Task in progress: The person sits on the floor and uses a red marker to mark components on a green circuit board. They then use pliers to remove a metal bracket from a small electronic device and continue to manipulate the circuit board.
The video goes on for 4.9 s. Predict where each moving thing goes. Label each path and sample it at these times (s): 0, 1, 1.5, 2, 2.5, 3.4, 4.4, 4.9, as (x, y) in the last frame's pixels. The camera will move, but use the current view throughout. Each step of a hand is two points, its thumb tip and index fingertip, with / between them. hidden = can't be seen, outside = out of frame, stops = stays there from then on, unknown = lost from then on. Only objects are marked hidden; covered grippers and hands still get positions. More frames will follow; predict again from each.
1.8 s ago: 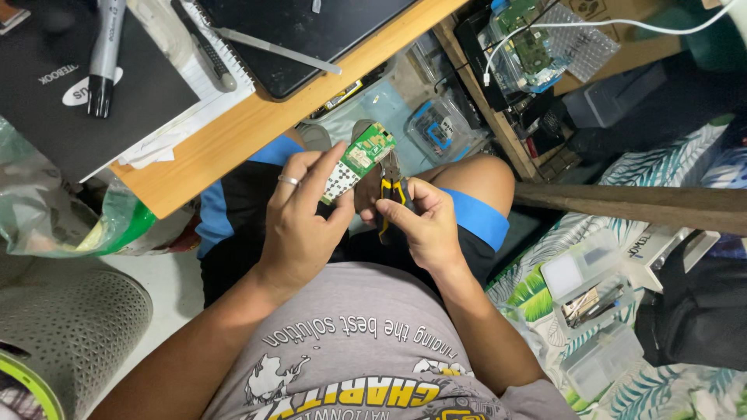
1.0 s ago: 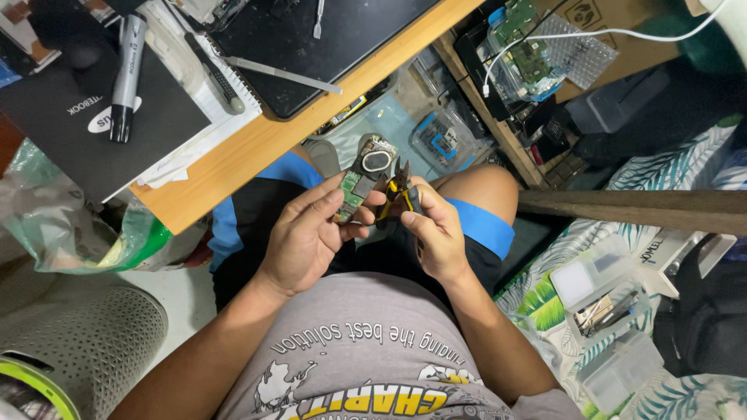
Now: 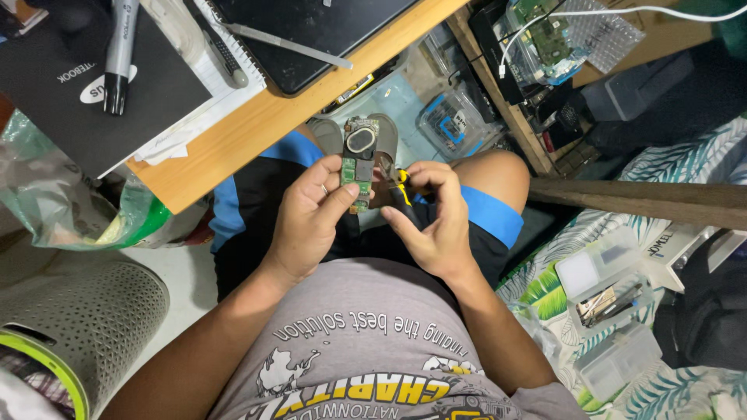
green phone circuit board: (357, 167) (368, 176) (368, 178) (364, 177) (363, 185) (369, 178) (352, 175) (362, 174)
yellow and black cutting pliers: (398, 182) (406, 185) (408, 186) (404, 187) (405, 173) (408, 167) (429, 143) (426, 150)
black speaker module with metal ring: (361, 138) (373, 148) (373, 150) (371, 148) (381, 163) hidden (398, 157) (395, 157)
left hand: (356, 186)/(367, 163) (367, 191)/(374, 169) (365, 192)/(381, 165) (359, 193)/(365, 153) (361, 198)/(368, 156) (363, 199)/(377, 157) (344, 189)/(362, 156) (357, 190)/(367, 157)
right hand: (386, 209)/(412, 181) (400, 198)/(418, 170) (396, 200)/(415, 177) (392, 202)/(405, 178) (377, 187)/(404, 152) (402, 174)/(401, 150) (418, 156)/(407, 144) (400, 165)/(405, 150)

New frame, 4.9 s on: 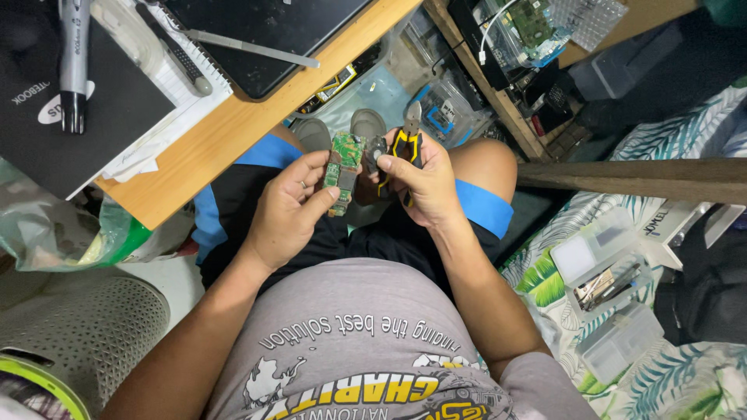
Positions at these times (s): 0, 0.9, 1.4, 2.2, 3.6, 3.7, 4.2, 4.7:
green phone circuit board: (342, 173) (336, 176) (336, 170) (348, 181) (349, 167) (347, 170) (319, 166) (321, 163)
yellow and black cutting pliers: (405, 142) (394, 145) (388, 152) (413, 139) (378, 161) (381, 156) (365, 154) (372, 156)
black speaker module with metal ring: (375, 153) (370, 156) hidden hidden (351, 145) (347, 144) hidden hidden
left hand: (338, 189)/(346, 155) (341, 180)/(340, 153) (342, 176)/(336, 152) (354, 178)/(357, 168) (349, 174)/(347, 158) (344, 172)/(343, 157) (320, 158)/(326, 146) (323, 155)/(328, 142)
right hand: (380, 160)/(385, 145) (370, 166)/(376, 141) (359, 165)/(371, 144) (378, 144)/(395, 134) (364, 159)/(371, 148) (364, 156)/(371, 146) (364, 172)/(366, 175) (356, 185)/(375, 170)

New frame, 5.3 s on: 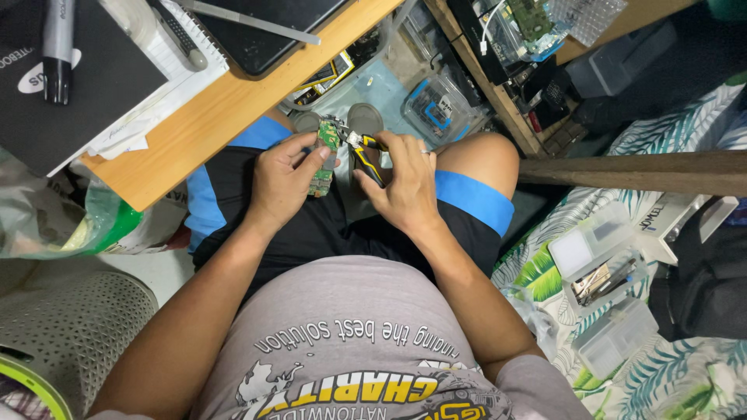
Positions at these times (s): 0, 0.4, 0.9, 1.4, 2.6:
right hand: (360, 174)/(378, 136) (357, 171)/(372, 137) (356, 167)/(368, 143) (354, 168)/(378, 167) (358, 174)/(361, 148)

